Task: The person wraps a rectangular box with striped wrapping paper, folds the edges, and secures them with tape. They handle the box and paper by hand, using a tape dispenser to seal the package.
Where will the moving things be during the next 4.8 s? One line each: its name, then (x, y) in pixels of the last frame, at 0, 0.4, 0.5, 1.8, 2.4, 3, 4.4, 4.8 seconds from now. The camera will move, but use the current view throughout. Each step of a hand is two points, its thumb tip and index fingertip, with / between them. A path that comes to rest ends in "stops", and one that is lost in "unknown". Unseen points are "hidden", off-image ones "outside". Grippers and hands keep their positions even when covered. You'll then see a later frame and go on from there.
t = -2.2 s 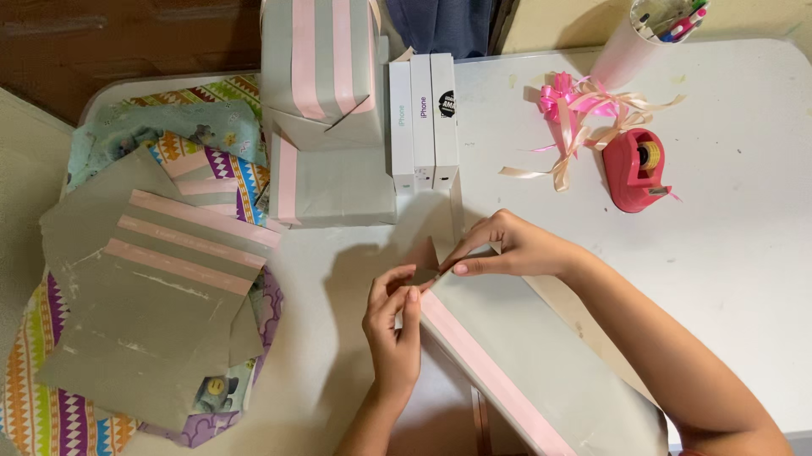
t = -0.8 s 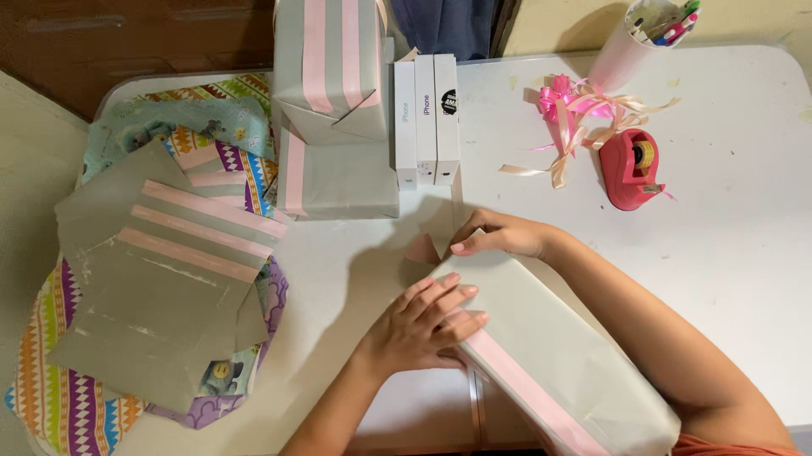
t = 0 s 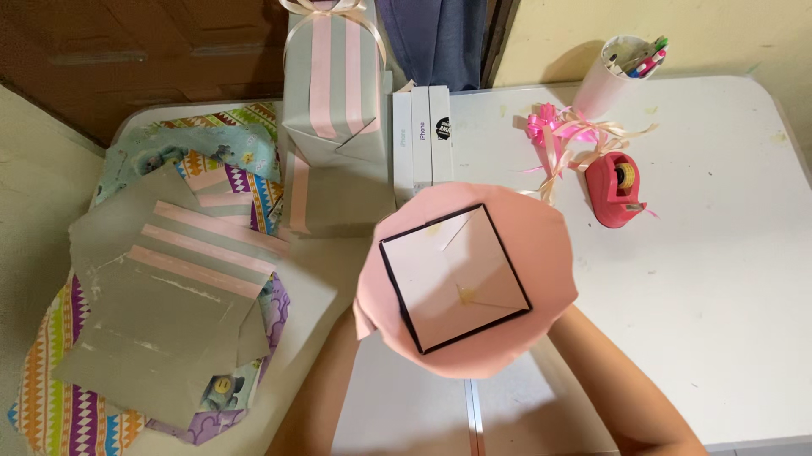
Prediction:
box in grey wrapping paper with pink stripes: (459, 279) (457, 265) (456, 262) (451, 256) (449, 253) (447, 256) (463, 240) (457, 242)
left hand: (423, 305)/(406, 240) (412, 316)/(382, 239) (410, 318)/(369, 237) (437, 328)/(440, 277) (454, 336)/(441, 307) (419, 356)/(387, 248) (457, 308)/(412, 244) (435, 320)/(384, 255)
right hand: (495, 223)/(475, 222) (470, 299)/(467, 278) (467, 297)/(466, 274) (463, 338)/(483, 241) (460, 328)/(459, 264) (465, 337)/(480, 262) (476, 309)/(479, 289) (464, 293)/(490, 247)

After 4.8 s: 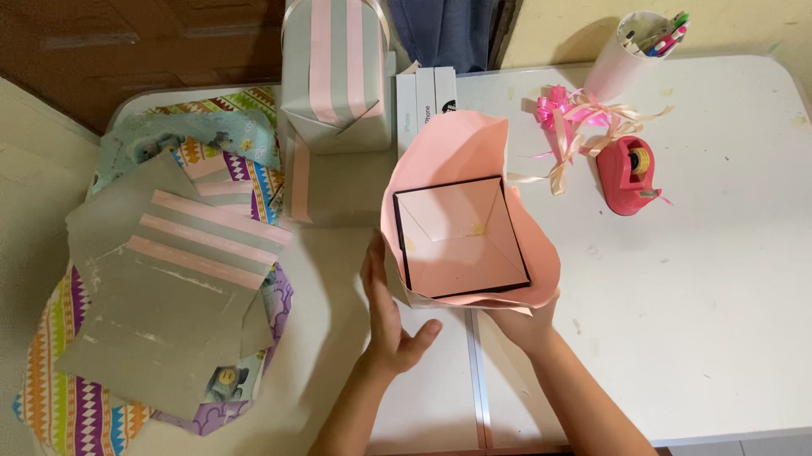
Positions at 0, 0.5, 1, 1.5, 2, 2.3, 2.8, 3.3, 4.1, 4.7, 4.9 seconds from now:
box in grey wrapping paper with pink stripes: (462, 231) (461, 242) (454, 239) (448, 214) (456, 222) (455, 219) (455, 220) (455, 217) (456, 217) (456, 218) (452, 213)
left hand: (440, 311)/(386, 245) (441, 307)/(433, 254) (444, 340)/(394, 299) (487, 281)/(462, 279) (482, 280)/(460, 264) (475, 262)/(460, 264) (466, 245)/(461, 229) (444, 262)/(470, 251) (466, 255)/(448, 253) (474, 274)/(466, 273) (480, 275)/(458, 271)
right hand: (469, 283)/(496, 235) (468, 269)/(484, 220) (475, 292)/(462, 255) (472, 304)/(458, 276) (472, 294)/(481, 287) (471, 295)/(475, 282) (469, 296)/(476, 273) (467, 294)/(467, 250) (469, 291)/(479, 274) (480, 289)/(487, 283) (491, 285)/(494, 286)

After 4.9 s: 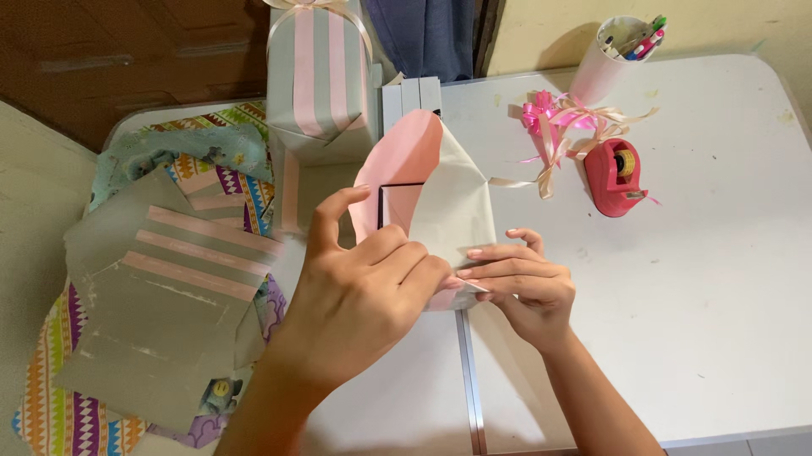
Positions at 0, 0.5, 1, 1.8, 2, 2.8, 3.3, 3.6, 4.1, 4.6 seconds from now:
box in grey wrapping paper with pink stripes: (429, 218) (436, 233) (428, 232) (424, 230) (424, 235) stops
left hand: (453, 279)/(431, 276) (423, 317)/(376, 253) (429, 302)/(414, 260) (428, 302)/(403, 270) (427, 311)/(411, 283) (417, 301)/(388, 304) (415, 301)/(387, 303) (412, 297)/(387, 301) (414, 302)/(390, 301) (408, 291)/(397, 296)
right hand: (473, 288)/(475, 290) (466, 310)/(469, 293) (436, 341)/(433, 280) (433, 301)/(450, 237) (436, 313)/(452, 254) (439, 316)/(455, 283) (471, 320)/(470, 278) (460, 294)/(465, 277) (428, 308)/(436, 289) (422, 322)/(426, 278)

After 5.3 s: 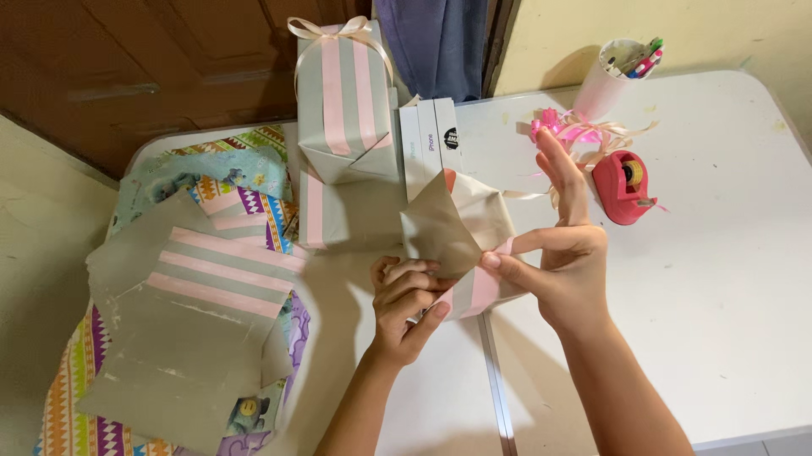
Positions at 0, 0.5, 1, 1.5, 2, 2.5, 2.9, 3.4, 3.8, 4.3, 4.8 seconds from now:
box in grey wrapping paper with pink stripes: (462, 247) (468, 249) (469, 253) (470, 260) (468, 268) (476, 261) stops
left hand: (447, 302)/(436, 311) (441, 312)/(447, 296) (448, 228)/(445, 186) (440, 222)/(439, 208) (453, 231)/(445, 201) (437, 216)/(443, 202) (447, 225)/(451, 196) (448, 228)/(451, 200) (445, 226)/(446, 203) (447, 223)/(444, 202) (448, 210)/(446, 234)
right hand: (484, 266)/(502, 262) (496, 241)/(497, 155) (464, 227)/(459, 183) (466, 218)/(457, 191) (465, 208)/(449, 181) (487, 211)/(467, 173) (488, 201)/(472, 186) (490, 196)/(472, 185) (490, 197)/(472, 177) (475, 204)/(463, 142) (468, 178)/(472, 153)

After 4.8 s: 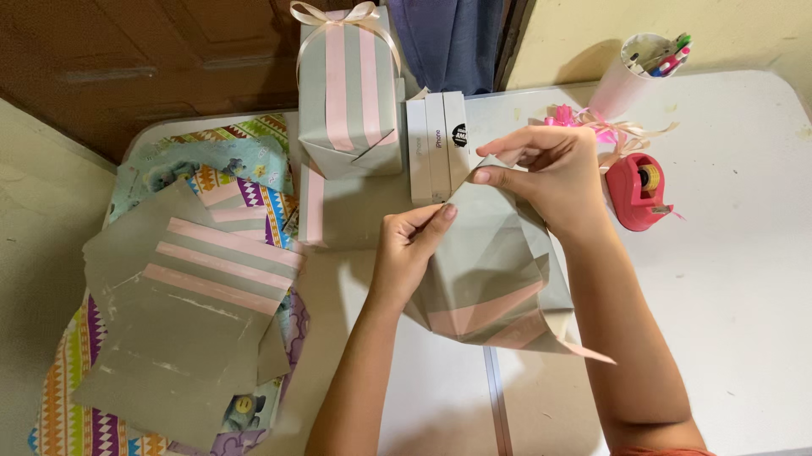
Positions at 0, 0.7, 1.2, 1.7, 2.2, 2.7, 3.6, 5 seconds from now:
box in grey wrapping paper with pink stripes: (487, 263) (484, 259) (484, 259) (487, 261) (495, 259) (490, 252) (486, 250) (500, 249)
left hand: (454, 207)/(451, 232) (442, 204)/(445, 223) (447, 207)/(454, 217) (443, 203)/(448, 212) (466, 352)/(450, 309) (461, 313)/(453, 310) (453, 287)/(448, 277) (494, 270)/(471, 196)
right hand: (477, 175)/(483, 149) (488, 158)/(492, 108) (484, 165)/(486, 157) (578, 171)/(549, 165) (526, 338)/(515, 264) (518, 302)/(521, 292) (496, 289)/(519, 267) (503, 263)/(518, 152)

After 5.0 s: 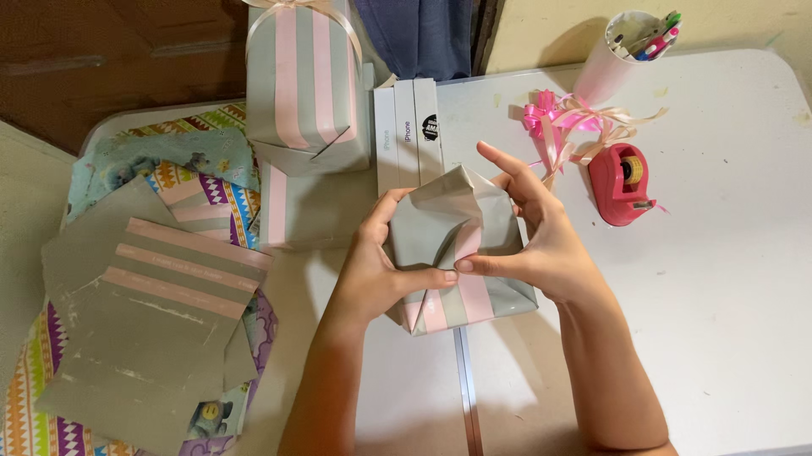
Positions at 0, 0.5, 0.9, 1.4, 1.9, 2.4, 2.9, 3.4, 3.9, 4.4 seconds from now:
box in grey wrapping paper with pink stripes: (459, 256) (466, 271) (462, 267) (462, 269) (461, 268) (450, 272) (447, 268) (451, 265) (450, 261) (438, 309)
left hand: (453, 278)/(431, 198) (457, 262)/(436, 211) (452, 255)/(433, 212) (445, 262)/(444, 239) (441, 259)/(440, 244) (430, 272)/(431, 258) (418, 361)/(437, 271) (420, 346)/(437, 272) (420, 334)/(434, 260) (408, 250)/(427, 229)
right hand: (462, 271)/(479, 149) (464, 242)/(471, 183) (485, 231)/(479, 196) (494, 242)/(480, 232) (475, 311)/(461, 259) (469, 342)/(447, 263) (465, 339)/(451, 272) (493, 327)/(473, 252) (481, 343)/(455, 262) (474, 305)/(448, 212)

